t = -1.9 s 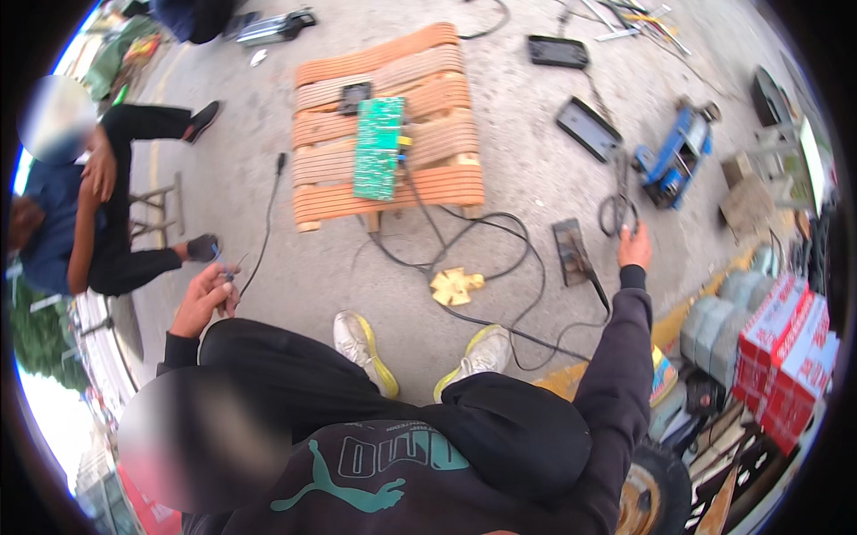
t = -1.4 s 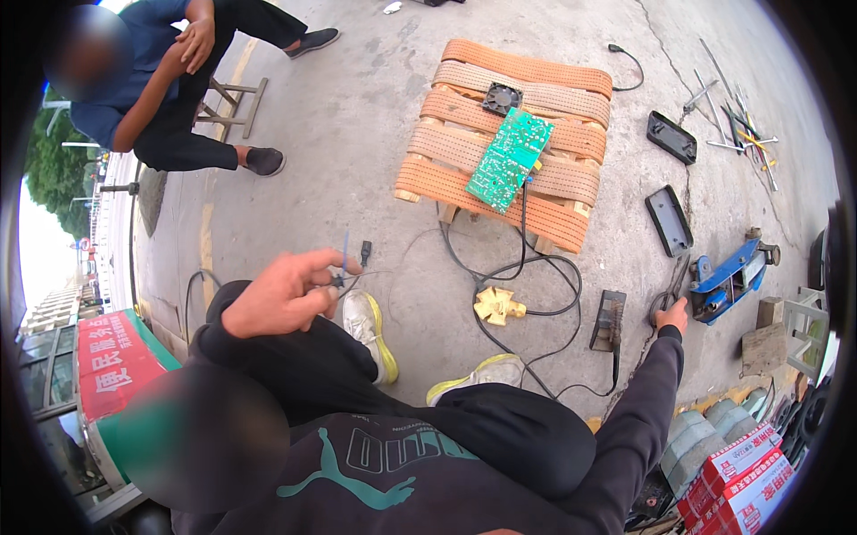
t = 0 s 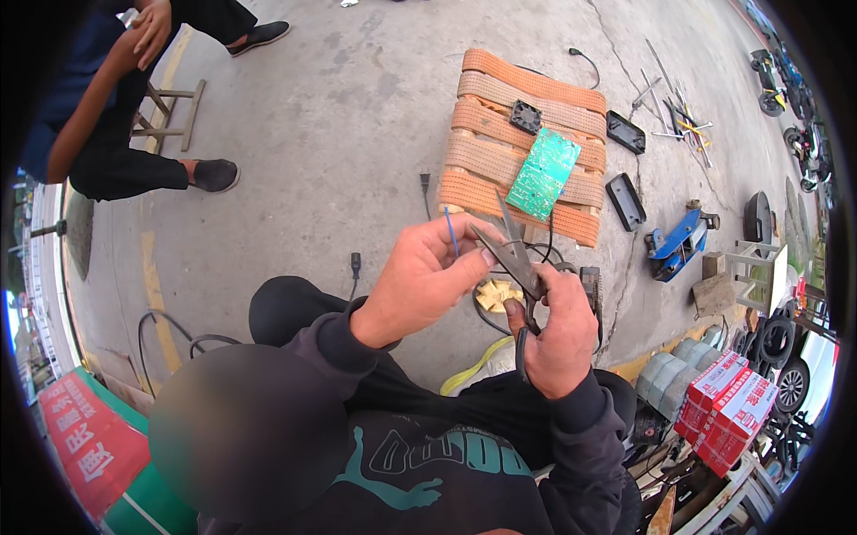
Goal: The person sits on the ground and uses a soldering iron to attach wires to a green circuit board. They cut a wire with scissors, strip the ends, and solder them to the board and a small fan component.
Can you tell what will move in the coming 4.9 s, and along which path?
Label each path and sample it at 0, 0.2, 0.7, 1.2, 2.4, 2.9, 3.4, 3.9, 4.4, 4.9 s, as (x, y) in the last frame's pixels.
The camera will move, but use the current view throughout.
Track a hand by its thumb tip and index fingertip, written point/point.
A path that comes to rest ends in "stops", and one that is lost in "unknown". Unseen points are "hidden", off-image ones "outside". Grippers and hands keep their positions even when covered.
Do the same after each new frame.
large black scissors: (518, 265) (525, 268) (522, 276) (523, 277) (525, 284) (523, 292) (650, 287) (657, 267) (616, 275) (550, 273)
black power cord with blue wire end: (455, 251) (460, 260) (461, 270) (465, 272) (467, 276) (474, 270) (461, 271) (473, 269) (476, 286) (499, 321)
left hand: (490, 252)/(501, 242) (499, 262)/(511, 249) (495, 269)/(501, 260) (502, 270)/(508, 255) (500, 272)/(503, 266) (504, 281)/(509, 286) (508, 285)/(511, 287) (514, 279)/(513, 280) (512, 304)/(503, 294) (509, 340)/(515, 328)
right hand: (514, 308)/(537, 267) (519, 310)/(544, 271) (513, 314)/(537, 282) (516, 314)/(538, 289) (517, 316)/(536, 289) (515, 325)/(531, 296) (628, 295)/(620, 284) (636, 278)/(644, 241) (575, 294)/(595, 243) (519, 304)/(527, 264)

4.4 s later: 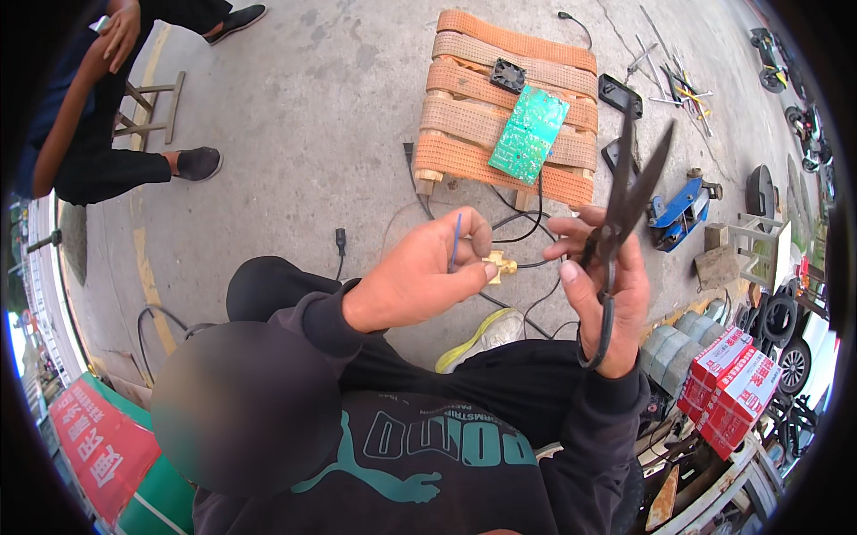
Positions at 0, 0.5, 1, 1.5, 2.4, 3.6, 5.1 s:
large black scissors: (609, 241) (533, 239) (578, 237) (517, 246) (508, 247) (505, 255) (721, 332)
black power cord with blue wire end: (453, 257) (481, 294) (491, 252) (478, 226) (481, 231) (485, 235) (490, 250)
left hand: (494, 276)/(482, 265) (493, 315)/(500, 301) (490, 265)/(491, 260) (477, 233)/(484, 224) (476, 242)/(483, 233) (477, 242)/(482, 240) (485, 252)/(488, 255)
right hand: (563, 263)/(585, 205) (501, 275)/(510, 230) (534, 266)/(556, 220) (523, 282)/(537, 240) (512, 289)/(525, 250) (517, 291)/(525, 256) (715, 321)/(722, 312)

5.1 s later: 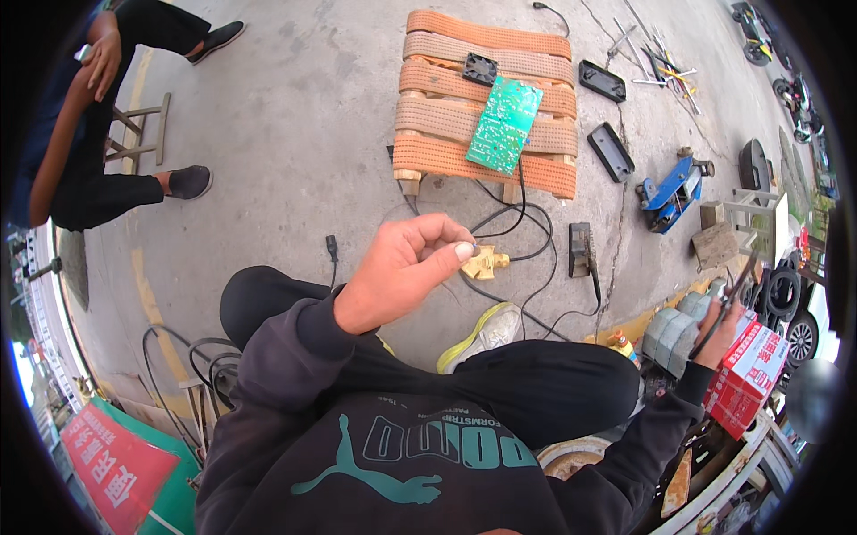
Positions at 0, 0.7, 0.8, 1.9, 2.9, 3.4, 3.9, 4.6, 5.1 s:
black power cord with blue wire end: (471, 245) (493, 247) (475, 243) (459, 293) (454, 233) (469, 289) (466, 272) (467, 252) (432, 267)
left hand: (465, 248)/(470, 250) (472, 243)/(475, 244) (469, 248)/(472, 249) (446, 303)/(449, 295) (450, 232)/(451, 234) (455, 295)/(466, 280) (451, 282)/(456, 273) (458, 260)/(460, 250) (456, 252)/(461, 241)
right hand: (717, 299)/(723, 290) (550, 397)/(556, 396) (584, 378)/(588, 376) (483, 312)/(479, 289) (490, 296)/(481, 270) (497, 308)/(485, 283) (491, 292)/(479, 270) (488, 268)/(480, 241) (500, 245)/(488, 243)

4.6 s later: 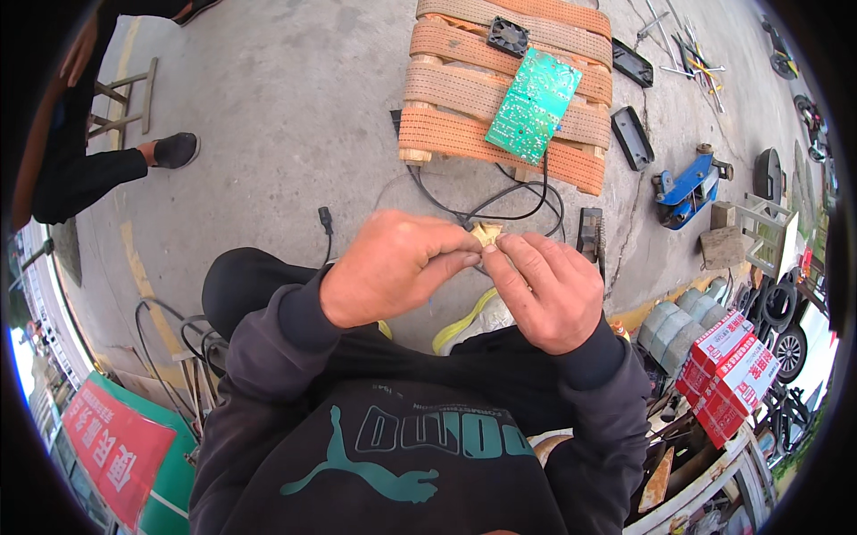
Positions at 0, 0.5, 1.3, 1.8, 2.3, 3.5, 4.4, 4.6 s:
black power cord with blue wire end: (481, 254) (441, 271) (466, 302) (486, 301) (570, 303) (513, 230) (483, 235) (481, 235)
green circuit board: (533, 106) (533, 106) (533, 106) (537, 107) (592, 85) (521, 21) (510, 25) (510, 32)
left hand: (471, 262)/(474, 251) (469, 255)/(476, 243) (507, 204)/(500, 196) (478, 149)/(490, 140) (546, 81)/(557, 72) outside outside outside
right hand: (503, 273)/(498, 245) (518, 248)/(504, 242) (516, 233)/(514, 224) (557, 225)/(539, 206) (651, 210)/(640, 200) (587, 10)/(580, 10) outside outside

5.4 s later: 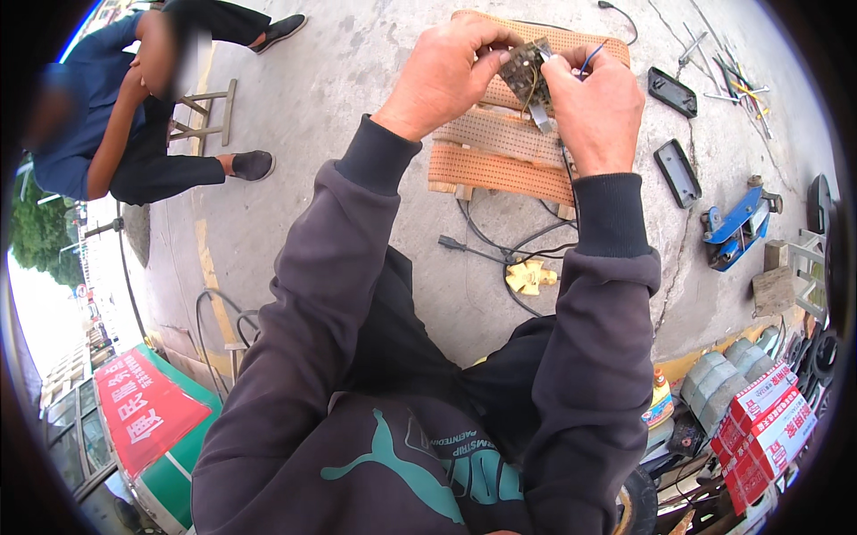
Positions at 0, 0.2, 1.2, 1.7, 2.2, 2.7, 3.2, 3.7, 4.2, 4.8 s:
black power cord with blue wire end: (522, 258) (536, 251) (555, 251) (518, 280) (519, 286) (560, 256) stops
green circuit board: (528, 75) (530, 76) (534, 87) (539, 74) (536, 76) (543, 89) (542, 84) (539, 84) (539, 84) (545, 90)
left hand: (506, 56)/(515, 41) (505, 55)/(517, 42) (516, 78)/(523, 59) (510, 76)/(513, 66) (505, 80)/(509, 71) (512, 89)/(517, 76) (512, 69)/(525, 52) (511, 64)/(519, 44) (510, 64)/(521, 43) (516, 75)/(534, 55)
right hand: (555, 59)/(561, 64) (558, 63)/(565, 71) (553, 84)/(553, 93) (541, 74)/(543, 101) (531, 90)/(539, 95) (540, 96)/(550, 108) (575, 83)/(580, 92) (570, 71)/(573, 79) (568, 71)/(571, 79) (576, 83)/(580, 86)

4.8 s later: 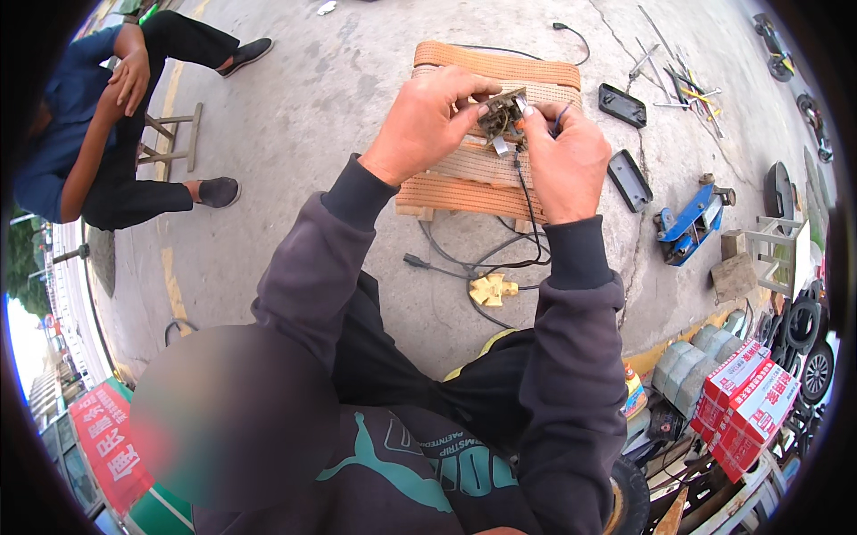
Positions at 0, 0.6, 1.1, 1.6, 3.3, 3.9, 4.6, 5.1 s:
black power cord with blue wire end: (522, 263) (549, 324) (450, 291) (455, 310) (455, 320) (456, 327) stops
green circuit board: (502, 118) (491, 164) (489, 167) stops
left hand: (477, 106)/(493, 87) (457, 212)/(473, 201) (452, 209)/(454, 205) (451, 283)/(474, 276) (429, 359)/(436, 351) (430, 347)/(435, 340) (430, 350)/(438, 342) (435, 357)/(442, 352)
right hand: (530, 111)/(534, 113) (574, 220)/(561, 222) (449, 301)/(459, 294) (464, 298)/(476, 292) (462, 362)/(461, 348) (471, 347)/(464, 319) (469, 353)/(470, 338) (468, 357)/(477, 360)

